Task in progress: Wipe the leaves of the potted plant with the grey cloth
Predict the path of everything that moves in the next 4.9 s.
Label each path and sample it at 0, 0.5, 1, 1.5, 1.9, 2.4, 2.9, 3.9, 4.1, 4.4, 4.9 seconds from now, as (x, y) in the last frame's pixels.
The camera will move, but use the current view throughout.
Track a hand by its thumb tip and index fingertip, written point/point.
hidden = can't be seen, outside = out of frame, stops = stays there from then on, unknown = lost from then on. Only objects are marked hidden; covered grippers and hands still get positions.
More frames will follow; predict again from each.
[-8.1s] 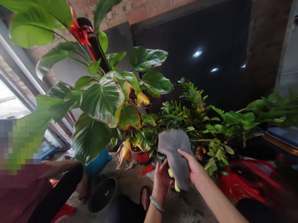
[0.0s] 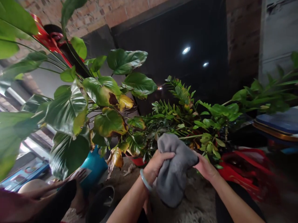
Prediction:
grey cloth: (175, 167) (178, 172) (179, 182) (175, 181) (169, 159) (165, 154) (161, 151) (153, 159) (162, 170) (158, 166) (171, 165)
left hand: (176, 155)/(173, 145) (177, 159)/(176, 151) (178, 170)/(175, 160) (178, 171)/(176, 164) (170, 158)/(169, 150) (168, 152)/(164, 145) (165, 150)/(160, 143) (151, 154)/(149, 148) (164, 168)/(161, 161) (156, 159)/(153, 150) (167, 156)/(165, 147)
right hand: (191, 151)/(185, 153) (194, 148)/(187, 151) (196, 148)/(186, 151) (197, 148)/(187, 151) (197, 148)/(187, 151) (197, 148)/(187, 151) (197, 149)/(189, 151) (188, 159)/(190, 155) (187, 159)/(190, 155) (188, 159)/(187, 155) (193, 150)/(187, 154)

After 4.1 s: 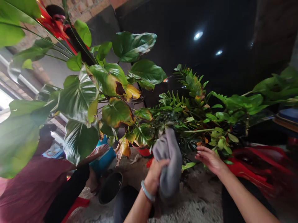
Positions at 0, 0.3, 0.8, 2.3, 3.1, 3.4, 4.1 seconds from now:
grey cloth: (169, 161) (166, 158) (180, 157) (167, 185) (144, 147) (161, 181) (149, 165)
left hand: (171, 159)/(168, 152) (164, 150)/(161, 141) (176, 148)/(173, 140) (161, 174)/(160, 164) (141, 146)/(139, 142) (158, 170)/(156, 166) (144, 156)/(141, 153)
right hand: (196, 152)/(198, 149) (196, 152)/(195, 148) (202, 144)/(195, 147) (203, 146)/(201, 147) (200, 146)/(198, 147) (197, 152)/(198, 148) (195, 152)/(197, 148)

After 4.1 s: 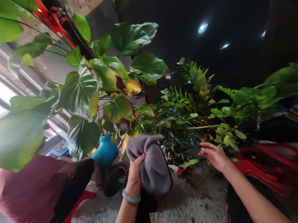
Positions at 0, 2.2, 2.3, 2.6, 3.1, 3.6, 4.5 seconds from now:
grey cloth: (151, 161) (189, 165) (181, 141) (185, 166) (185, 159) (180, 157) (150, 142)
left hand: (146, 153)/(143, 149) (188, 158)/(184, 150) (178, 135)/(173, 130) (188, 160)/(183, 153) (186, 157)/(182, 149) (181, 157)/(178, 150) (146, 139)/(144, 136)
right hand: (199, 149)/(201, 145) (208, 139)/(199, 143) (208, 139)/(199, 143) (208, 140)/(200, 142) (206, 140)/(198, 144) stops

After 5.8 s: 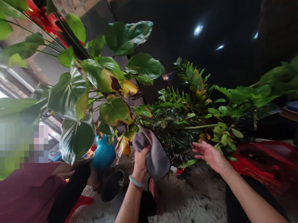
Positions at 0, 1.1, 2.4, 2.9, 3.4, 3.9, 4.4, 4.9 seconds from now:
grey cloth: (153, 151) (168, 133) (187, 177) (179, 171) (154, 157) (149, 142) (152, 148) (166, 145)
left hand: (151, 146)/(148, 144) (167, 131)/(162, 127) (184, 169)/(183, 161) (176, 167)/(174, 160) (153, 152)/(150, 150) (147, 142)/(144, 139) (148, 140)/(144, 137) (163, 139)/(159, 134)
right hand: (200, 142)/(195, 144) (203, 141)/(195, 142) (207, 139)/(199, 144) (206, 140)/(198, 143) (206, 140)/(197, 143) (205, 140)/(195, 143) (207, 141)/(196, 145) (207, 142)/(196, 146)

